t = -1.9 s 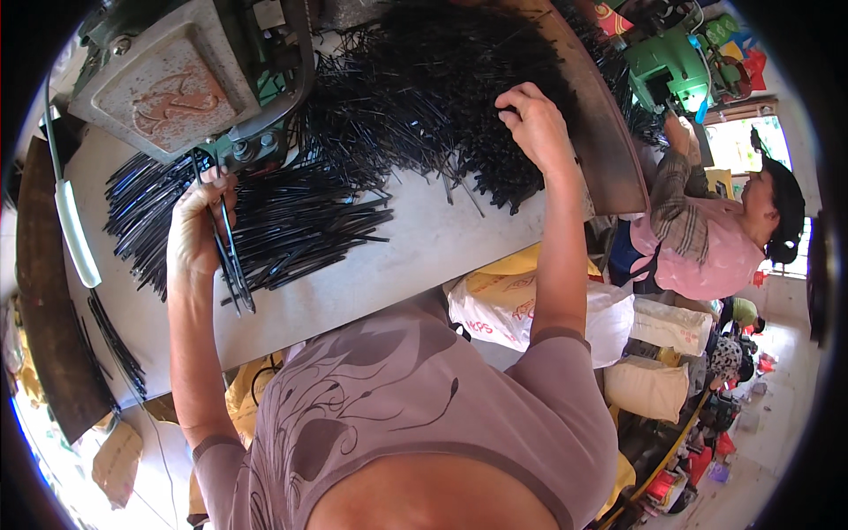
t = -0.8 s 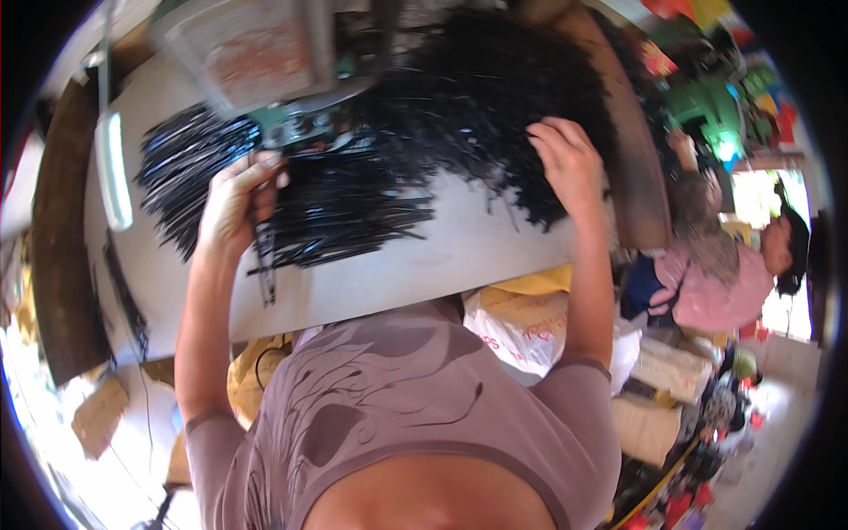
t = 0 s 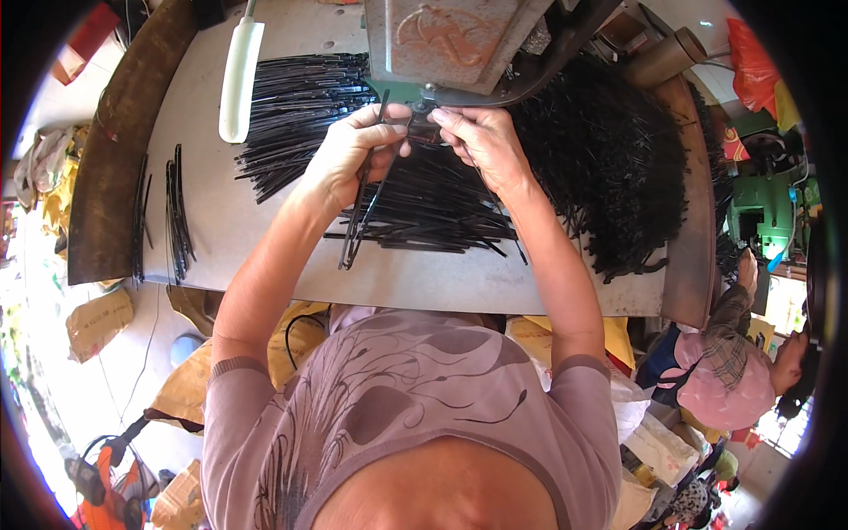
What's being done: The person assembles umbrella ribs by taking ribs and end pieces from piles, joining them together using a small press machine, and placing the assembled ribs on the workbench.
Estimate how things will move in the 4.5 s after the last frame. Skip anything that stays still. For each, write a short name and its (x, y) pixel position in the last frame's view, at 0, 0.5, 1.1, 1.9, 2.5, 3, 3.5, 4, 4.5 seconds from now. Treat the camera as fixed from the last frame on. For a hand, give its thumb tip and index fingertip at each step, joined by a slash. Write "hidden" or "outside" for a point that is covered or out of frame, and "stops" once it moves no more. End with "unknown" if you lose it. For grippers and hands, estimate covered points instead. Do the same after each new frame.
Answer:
black folding umbrella rib assembly: (362, 195) (365, 195) (363, 195) (390, 186) (384, 184) (292, 198) (199, 201) stops
thin black wire end rib: (493, 199) (497, 201) (478, 204) (437, 205) (412, 200) hidden hidden hidden hidden
short black rib strut: hidden hidden hidden hidden hidden hidden hidden (525, 139) (473, 119)
left hand: (402, 126)/(407, 112) (404, 127)/(411, 112) (401, 136)/(401, 140) (415, 126)/(415, 135) (412, 125)/(412, 135) (342, 130)/(336, 141) (367, 152)/(368, 147) (398, 144)/(399, 133) (389, 124)/(390, 114)
right hand: (438, 113)/(433, 122) (433, 114)/(429, 120) (438, 124)/(432, 133) (427, 118)/(422, 130) (433, 117)/(425, 128) (539, 136)/(534, 135) (509, 167)/(520, 171) (523, 134)/(523, 139) (477, 111)/(474, 109)

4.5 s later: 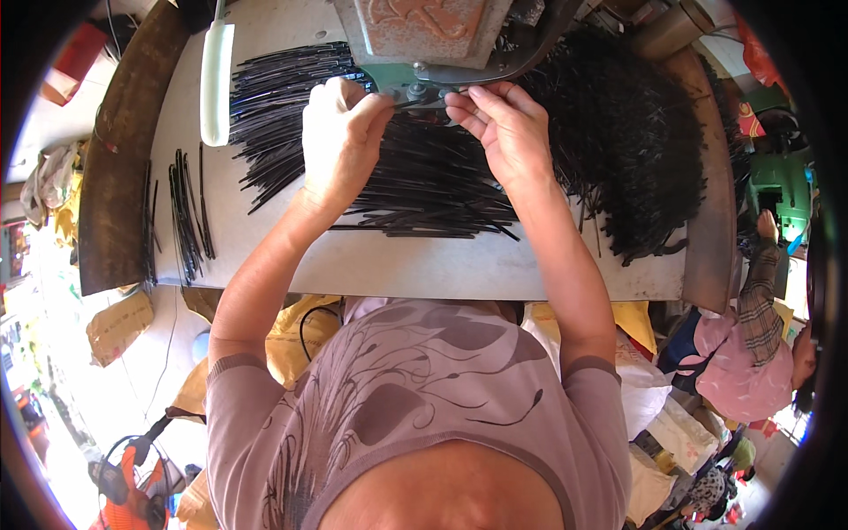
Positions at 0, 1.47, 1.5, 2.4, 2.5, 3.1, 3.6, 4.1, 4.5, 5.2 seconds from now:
short black rib strut: (474, 95) (471, 87) (471, 86) (495, 143) (501, 150) (465, 129) (458, 126) (456, 127) hidden hidden
black channel umbrella rib: (375, 98) (391, 103) (391, 103) (468, 155) (483, 134) (449, 101) (441, 105) (440, 106) (398, 141) (432, 84)
long black channel umbrella rib: hidden hidden hidden hidden hidden (363, 102) (375, 103) (377, 98) (373, 181) (393, 84)
left hand: (387, 107)/(387, 97) (387, 106)/(393, 92) (388, 106)/(394, 92) (449, 152)/(446, 155) (388, 146)/(384, 140) (364, 106)/(367, 89) (375, 111)/(388, 88) (369, 112)/(383, 86) (390, 151)/(388, 174) (383, 73)/(391, 85)
right hand: (478, 87)/(475, 85) (466, 83)/(466, 82) (466, 83)/(466, 81) (486, 123)/(478, 127) (492, 122)/(486, 133) (445, 95)/(450, 119) (438, 95)/(440, 117) (438, 95)/(439, 118) (410, 103)/(407, 121) (481, 73)/(470, 73)

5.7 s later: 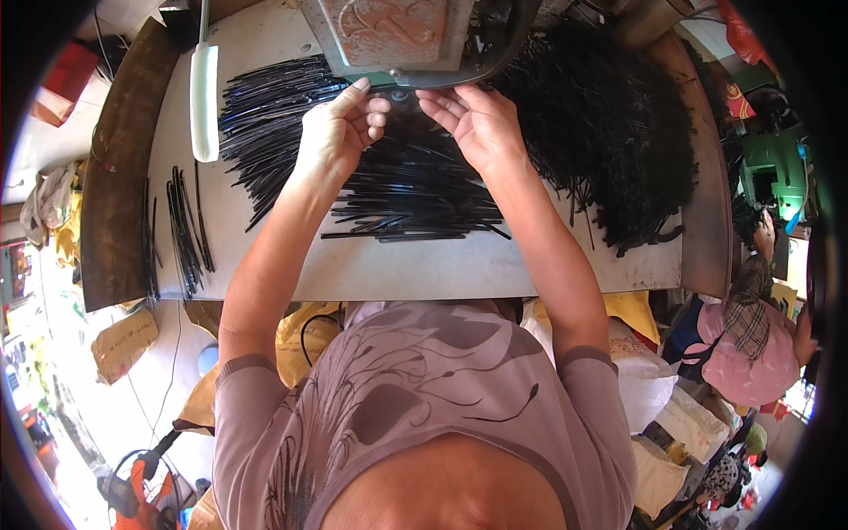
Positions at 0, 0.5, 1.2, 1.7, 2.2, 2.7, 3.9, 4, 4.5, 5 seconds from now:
black channel umbrella rib: (408, 89) (404, 89) (358, 190) (372, 203) (370, 200) (371, 198) (377, 197) (378, 196) (386, 190) (388, 192)
long black channel umbrella rib: (374, 91) (385, 92) (363, 173) (349, 185) (348, 181) (348, 181) (356, 175) (359, 171) (364, 166) (367, 169)
thin black wire end rib: hidden hidden hidden hidden (489, 186) (489, 186) (451, 201) (441, 201) (424, 194) (406, 180)
left hand: (363, 81)/(371, 90) (360, 91)/(372, 98) (366, 120)/(371, 120) (386, 129)/(385, 126) (385, 127)/(389, 108) (386, 126)/(390, 106) (393, 126)/(389, 138) (395, 124)/(392, 135) (395, 116)/(396, 125) (396, 118)/(398, 129)
right hand: (458, 75)/(447, 74) (457, 81)/(445, 83) (624, 142)/(624, 132) (475, 124)/(481, 114) (420, 103)/(420, 113) (418, 99)/(416, 107) (414, 109)/(414, 121) (411, 106)/(409, 119) (405, 102)/(403, 117) (424, 105)/(419, 118)

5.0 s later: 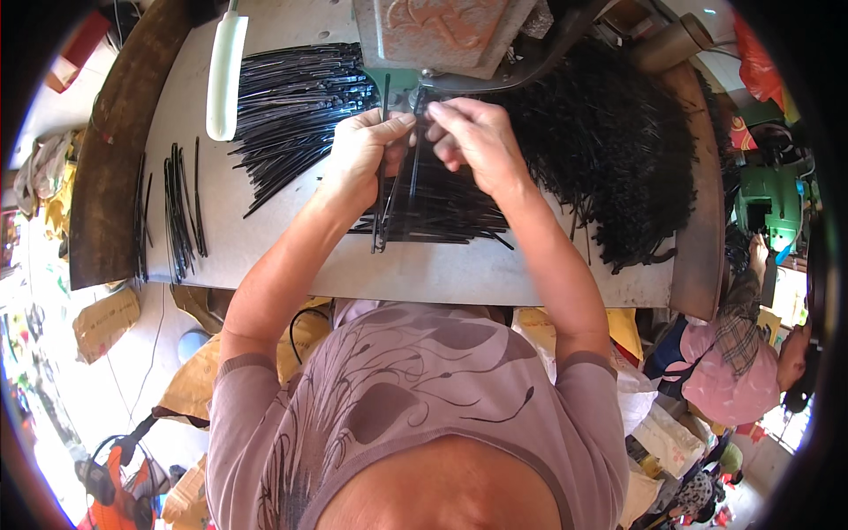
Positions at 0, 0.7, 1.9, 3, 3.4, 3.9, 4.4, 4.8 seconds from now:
long black channel umbrella rib: (382, 164) (204, 230) stops
black channel umbrella rib: hidden hidden (380, 161) (378, 105) (393, 102) (395, 99) (400, 97) (440, 130)
short black rib strut: hidden hidden hidden (461, 143) (453, 104) (452, 101) (451, 99) (446, 104)
left hand: (410, 115)/(410, 126) (319, 140)/(324, 129) (382, 151)/(399, 134) (388, 115)/(386, 100) (394, 108)/(399, 99) (400, 105)/(403, 94) (399, 103)/(400, 92) (419, 167)/(422, 152)
right hand: (439, 106)/(432, 118) (498, 147)/(507, 147) (548, 171)/(548, 173) (449, 109)/(444, 117) (436, 103)/(435, 109) (436, 103)/(439, 110) (433, 102)/(438, 110) (438, 97)/(429, 110)

